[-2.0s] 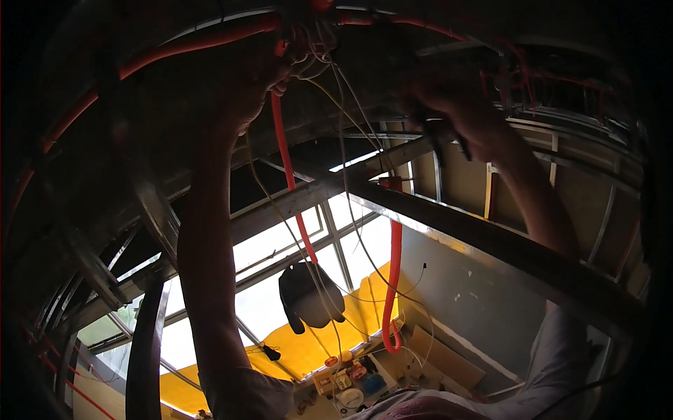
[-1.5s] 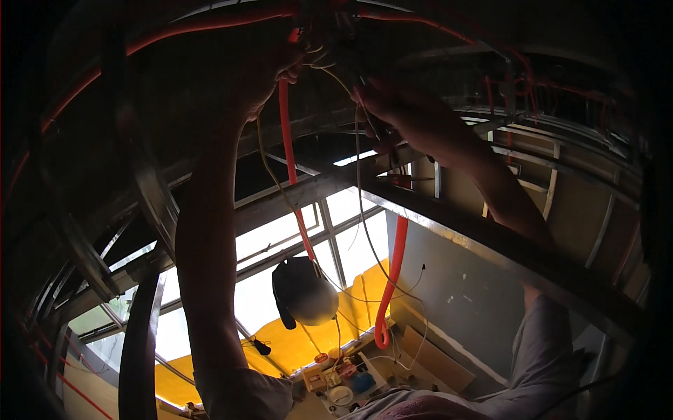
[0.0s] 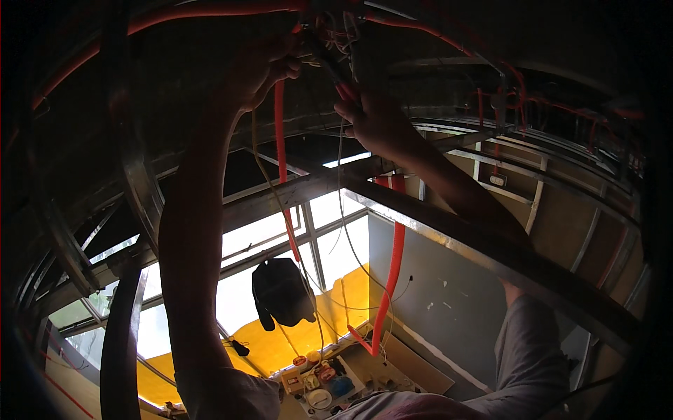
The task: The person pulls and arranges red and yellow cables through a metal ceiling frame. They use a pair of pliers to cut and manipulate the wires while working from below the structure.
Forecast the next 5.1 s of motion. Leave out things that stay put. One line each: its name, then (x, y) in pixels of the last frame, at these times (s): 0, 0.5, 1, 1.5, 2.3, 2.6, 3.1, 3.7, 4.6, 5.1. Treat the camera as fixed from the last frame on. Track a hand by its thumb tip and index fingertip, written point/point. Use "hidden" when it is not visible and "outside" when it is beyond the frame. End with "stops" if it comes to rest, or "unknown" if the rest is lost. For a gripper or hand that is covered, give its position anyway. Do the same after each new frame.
pliers with red and black handles: (341, 82) (342, 80) (357, 75) (378, 70) (412, 84) (409, 91) (390, 114) (378, 116) (386, 109) (374, 95)
thin yellow wire: (307, 63) (310, 63) (312, 65) (321, 68) (330, 77) (323, 75) (328, 77) (328, 84) (320, 71) (318, 67)
left hand: (289, 37)/(301, 43) (293, 40)/(301, 51) (303, 49)/(305, 55) (309, 55)/(308, 44) (315, 70)/(323, 54) (317, 64)/(306, 50) (332, 55)/(320, 35) (312, 58)/(315, 32) (308, 55)/(303, 53) (310, 52)/(306, 46)
right hand: (336, 107)/(346, 100) (339, 104)/(346, 91) (352, 100)/(368, 96) (386, 75)/(367, 48) (380, 78)/(386, 72) (409, 101)/(419, 109) (392, 128)/(393, 130) (377, 128)/(382, 141) (392, 124)/(392, 124) (375, 107)/(384, 119)

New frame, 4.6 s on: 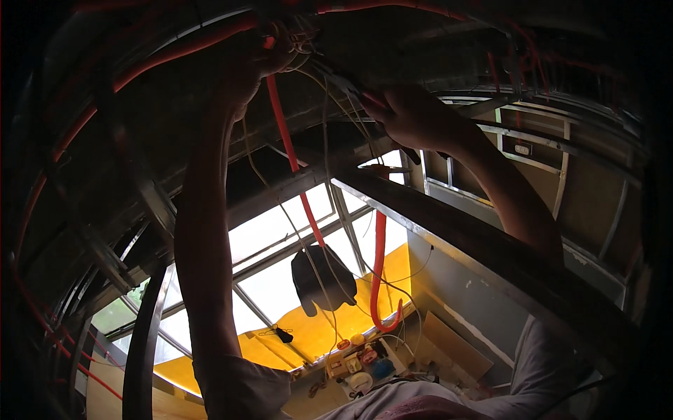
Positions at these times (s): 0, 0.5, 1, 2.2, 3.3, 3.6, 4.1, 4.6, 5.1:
pliers with red and black handles: (364, 96) (348, 85) (327, 80) (286, 88) (292, 80) (293, 79) (300, 82) (315, 71) (339, 64)
thin yellow wire: (299, 70) (290, 70) (278, 66) (271, 68) (270, 67) (270, 67) (273, 68) (280, 70) (289, 72)
left hand: (282, 60)/(280, 57) (278, 59)/(276, 53) (261, 51)/(263, 49) (252, 48)/(257, 41) (256, 49)/(260, 39) (257, 48)/(260, 39) (257, 48)/(260, 38) (266, 58)/(268, 47) (282, 62)/(278, 53)
right hand: (371, 110)/(374, 109) (349, 96)/(364, 106) (325, 89)/(343, 102) (286, 106)/(281, 110) (286, 97)/(293, 105) (289, 96)/(294, 103) (289, 94)/(297, 105) (319, 91)/(338, 101) (343, 78)/(357, 85)

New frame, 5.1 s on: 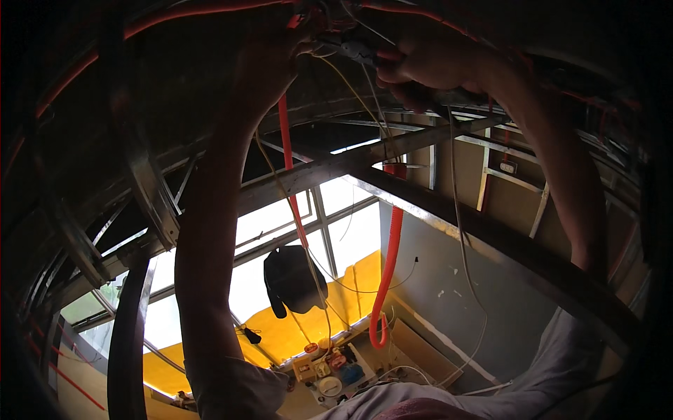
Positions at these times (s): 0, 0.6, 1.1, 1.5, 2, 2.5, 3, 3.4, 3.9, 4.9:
pliers with red and black handles: (379, 58) (388, 58) (381, 69) (380, 63) (376, 64) (324, 79) (317, 75) (323, 63) (311, 71) (306, 66)
thin yellow wire: (318, 57) (326, 60) (322, 58) (321, 59) (320, 59) (295, 51) (287, 48) (293, 48) (289, 47) (286, 45)
left hand: (311, 45)/(311, 34) (308, 53)/(338, 38) (306, 49)/(311, 38) (305, 53)/(317, 36) (305, 51)/(317, 36) (288, 30)/(291, 25) (286, 22)/(292, 18) stops
right hand: (381, 73)/(391, 82) (396, 66)/(378, 30) (383, 82)/(388, 87) (381, 75)/(388, 81) (378, 80)/(395, 86) (322, 95)/(315, 108) (312, 90)/(307, 100) (315, 75)/(306, 75) (302, 88)/(303, 80) (298, 75)/(299, 72)

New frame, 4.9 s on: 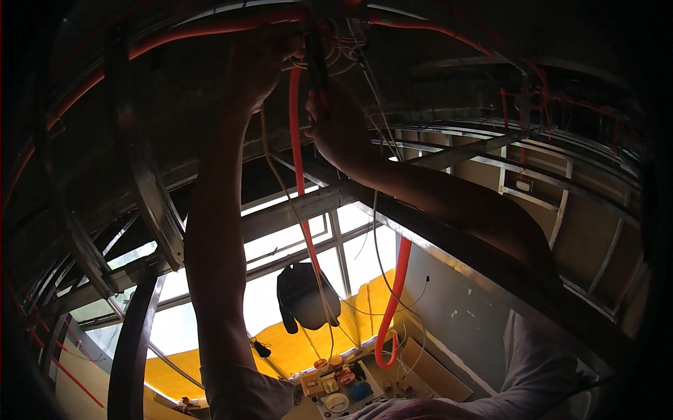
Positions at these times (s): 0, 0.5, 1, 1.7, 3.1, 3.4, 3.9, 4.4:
pliers with red and black handles: (319, 86) (318, 88) (327, 86) (381, 75) (346, 86) (340, 89) (339, 90) (339, 101)
thin yellow wire: (298, 65) (297, 66) (302, 67) (329, 77) (313, 70) (311, 68) (311, 70) (306, 71)
left hand: (298, 40)/(303, 35) (299, 41)/(303, 40) (307, 44)/(306, 44) (307, 66)/(321, 42) (306, 46)/(307, 38) (306, 43)/(312, 26) (307, 45)/(313, 39) (305, 54)/(310, 53)
right hand: (310, 96)/(312, 93) (309, 96)/(310, 99) (319, 98)/(320, 111) (372, 81)/(386, 97) (340, 103)/(335, 112) (330, 113)/(330, 113) (332, 110)/(330, 117) (336, 122)/(331, 129)

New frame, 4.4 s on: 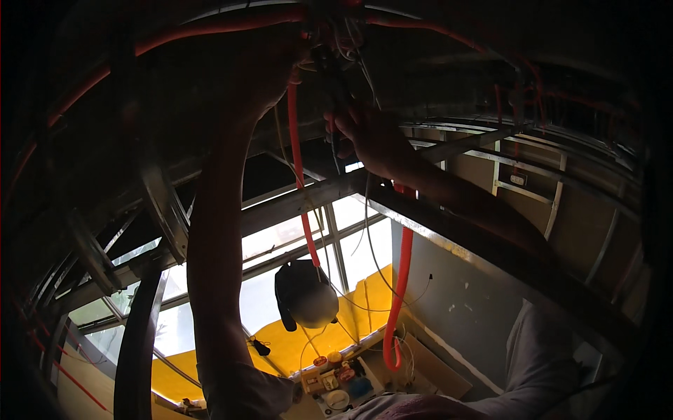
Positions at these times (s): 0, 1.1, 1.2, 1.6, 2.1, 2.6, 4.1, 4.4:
pliers with red and black handles: (339, 97) (395, 83) (395, 84) (391, 74) (359, 64) (368, 68) (324, 88) (320, 82)
thin yellow wire: (306, 68) (331, 76) (331, 76) (331, 77) (324, 75) (325, 75) (307, 63) (306, 63)
left hand: (305, 51)/(309, 51) (320, 71)/(328, 60) (321, 72)/(327, 61) (321, 73)/(329, 62) (311, 74)/(324, 64) (299, 69)/(323, 50) (301, 40)/(302, 37) (298, 43)/(306, 38)
right hand: (336, 117)/(331, 123) (397, 96)/(409, 103) (396, 92)/(408, 99) (390, 86)/(403, 89) (385, 70)/(400, 76) (399, 73)/(405, 76) (315, 107)/(320, 96) (311, 99)/(313, 93)

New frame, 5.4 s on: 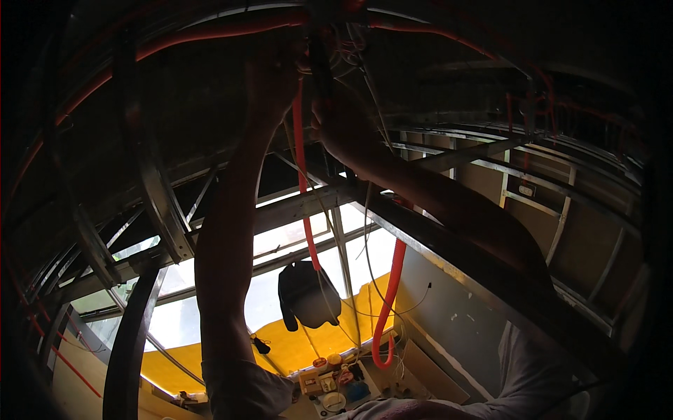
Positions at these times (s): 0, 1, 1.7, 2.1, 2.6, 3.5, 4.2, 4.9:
pliers with red and black handles: (322, 89) (397, 80) (394, 110) (358, 104) (351, 102) (346, 90) (394, 87) (497, 128)
thin yellow wire: (304, 73) (340, 82) (330, 81) (317, 75) (311, 72) (312, 73) (343, 80) (349, 94)
left hand: (300, 48)/(306, 46) (328, 74)/(330, 60) (322, 68)/(321, 63) (309, 56)/(313, 56) (306, 47)/(306, 48) (306, 46)/(304, 49) (332, 75)/(331, 57) (336, 106)/(325, 53)
right hand: (313, 103)/(314, 115) (395, 98)/(405, 99) (393, 122)/(399, 129) (348, 128)/(352, 134) (339, 119)/(339, 124) (336, 102)/(336, 115) (387, 110)/(403, 112) (508, 30)/(471, 48)

